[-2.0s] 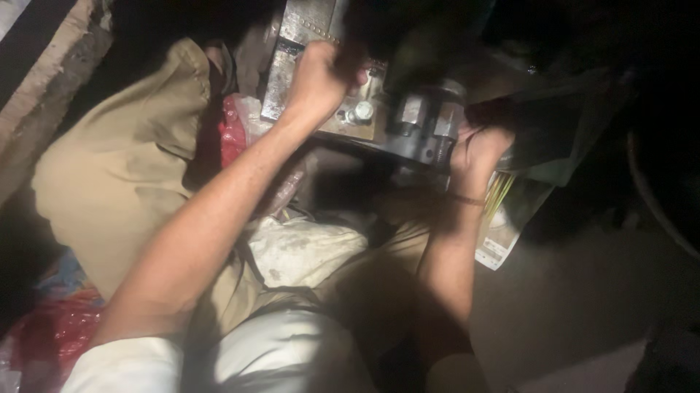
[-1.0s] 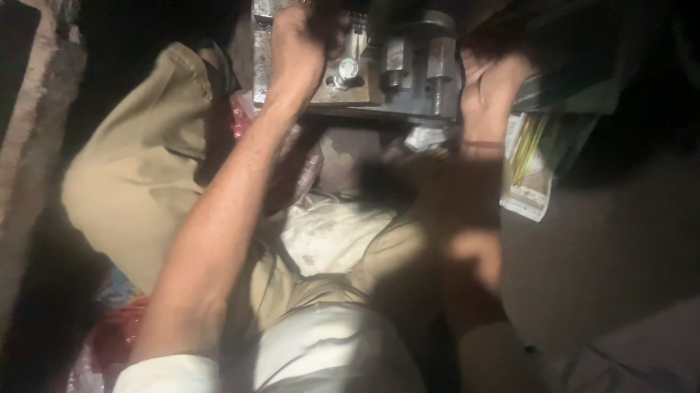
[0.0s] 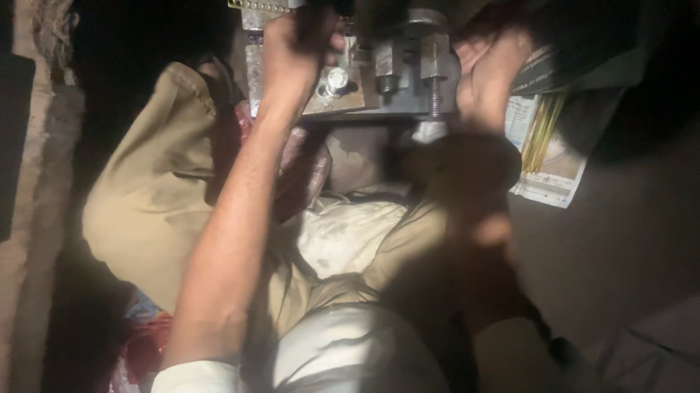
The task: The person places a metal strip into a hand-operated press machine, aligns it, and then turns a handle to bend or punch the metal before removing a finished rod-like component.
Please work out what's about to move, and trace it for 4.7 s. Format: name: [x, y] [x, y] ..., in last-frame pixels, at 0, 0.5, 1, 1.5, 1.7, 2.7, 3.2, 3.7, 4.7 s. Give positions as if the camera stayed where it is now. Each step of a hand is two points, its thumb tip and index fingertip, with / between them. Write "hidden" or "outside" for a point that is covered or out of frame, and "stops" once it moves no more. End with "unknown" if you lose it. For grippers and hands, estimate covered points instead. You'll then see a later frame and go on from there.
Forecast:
left hand: [330, 11]/[339, 29] [322, 6]/[339, 34] [321, 6]/[330, 43] [332, 12]/[340, 32] [329, 11]/[341, 31] [327, 11]/[339, 39] [328, 9]/[342, 33] stops

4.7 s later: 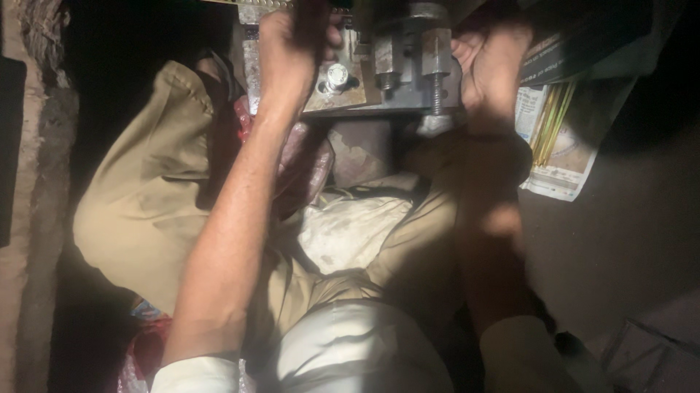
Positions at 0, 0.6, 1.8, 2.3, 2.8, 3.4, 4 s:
perforated brass strip: [279, 3] [277, 6] [343, 11] hidden hidden hidden hidden
left hand: outside/[336, 27] [316, 6]/[333, 25] [322, 8]/[336, 23] [314, 8]/[331, 20] [312, 9]/[328, 25] [323, 6]/[334, 18] [312, 16]/[329, 18]
right hand: [501, 15]/[486, 20] [491, 19]/[491, 31] [486, 16]/[492, 28] [484, 24]/[483, 36] [481, 22]/[495, 20] [483, 31]/[492, 28] [474, 25]/[475, 33]

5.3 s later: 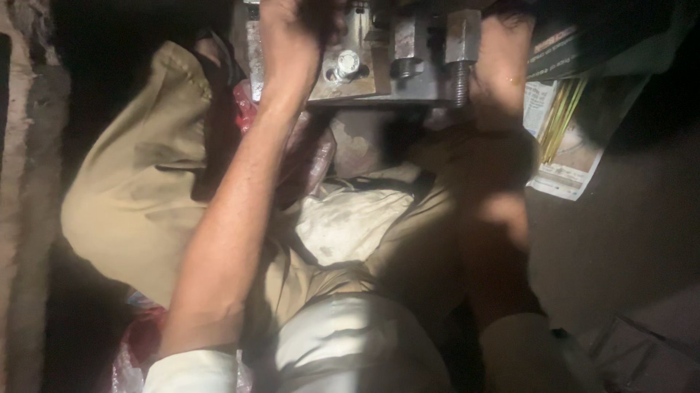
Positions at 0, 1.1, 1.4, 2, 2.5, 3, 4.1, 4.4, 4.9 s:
left hand: outside/[341, 2] outside/[344, 1] outside/[342, 5] [310, 6]/[333, 8] [327, 2]/[342, 9] outside/[346, 7] [328, 6]/[346, 11] [325, 4]/[345, 8] [309, 3]/[334, 15]
right hand: [490, 21]/[496, 15] [481, 20]/[490, 13] [481, 15]/[490, 7] [481, 21]/[490, 14] [476, 21]/[486, 15] stops

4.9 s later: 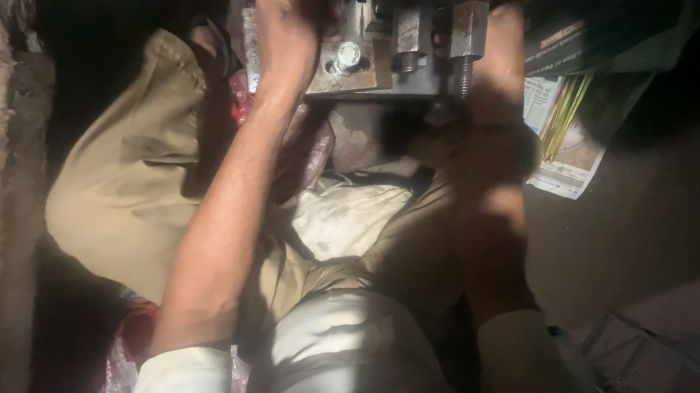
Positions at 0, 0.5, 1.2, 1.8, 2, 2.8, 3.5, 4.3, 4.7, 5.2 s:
plain brass strip: hidden hidden hidden hidden hidden hidden [544, 131] [598, 147] [647, 10] [569, 30]
left hand: outside/[332, 6] [311, 1]/[331, 13] outside/[341, 3] outside/[325, 13] outside/[330, 2] outside/[296, 18] outside/[270, 1] outside outside outside
right hand: [470, 15]/[483, 8] [471, 12]/[487, 5] [498, 16]/[516, 8] [594, 98]/[600, 107] [557, 145]/[557, 147] [544, 153]/[546, 149] [542, 149]/[539, 160] [580, 172]/[583, 156] [623, 4]/outside [561, 27]/[559, 21]

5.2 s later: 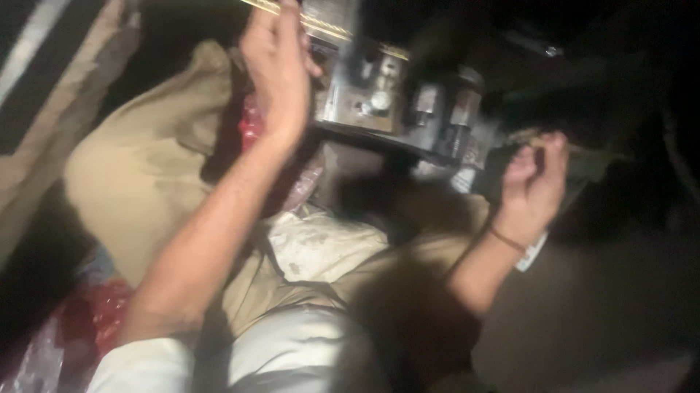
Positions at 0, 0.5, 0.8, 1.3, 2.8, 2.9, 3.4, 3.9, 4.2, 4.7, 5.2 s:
perforated brass strip: [306, 22] [292, 94] [438, 188] hidden hidden hidden hidden hidden hidden hidden hidden
plain brass strip: [563, 147] [558, 162] [577, 174] [614, 198] [535, 168] [537, 173] [529, 159] hidden hidden hidden hidden
left hand: [288, 8]/[299, 35] [289, 99]/[309, 102] [418, 168]/[425, 170] [118, 87]/[152, 57] [341, 196]/[348, 197] [345, 197]/[354, 198] [340, 201]/[350, 201] [351, 207]/[361, 206] [357, 210]/[366, 209] [355, 215]/[367, 215] [317, 39]/[324, 36]
right hand: [558, 144]/[557, 139] [554, 165]/[555, 164] [573, 198]/[580, 191] [541, 188]/[544, 180] [532, 151]/[525, 142] [529, 152]/[520, 143] [518, 143]/[511, 134] [522, 119]/[555, 95] [519, 107]/[540, 95] [519, 108]/[533, 101] [520, 105]/[527, 105]

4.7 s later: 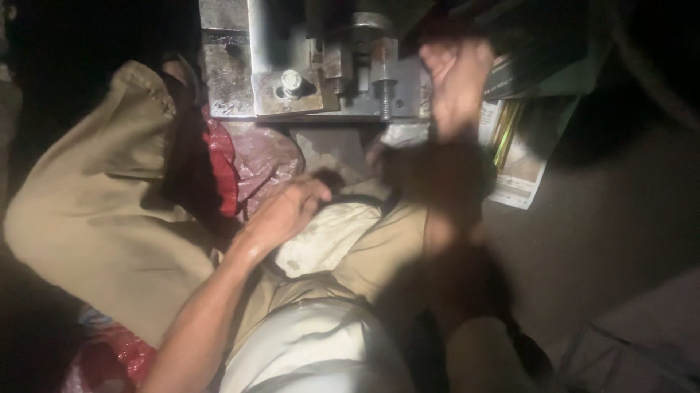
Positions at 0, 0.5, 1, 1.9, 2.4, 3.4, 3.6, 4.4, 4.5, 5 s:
left hand: [314, 199]/[326, 196] [196, 31]/[201, 26] [262, 21]/outside [256, 5]/[266, 10] [263, 21]/[264, 10] [255, 17]/outside [256, 23]/[258, 1] [258, 29]/[263, 11] [261, 25]/[265, 10] [258, 19]/[257, 3]
right hand: [459, 38]/[472, 26] [458, 35]/[466, 33] [458, 35]/[463, 38] [466, 36]/[461, 34] [462, 29]/[460, 33] [463, 40]/[455, 52] [475, 49]/[481, 51] [480, 42]/[481, 43] [476, 42]/[472, 36] [473, 38]/[457, 43]

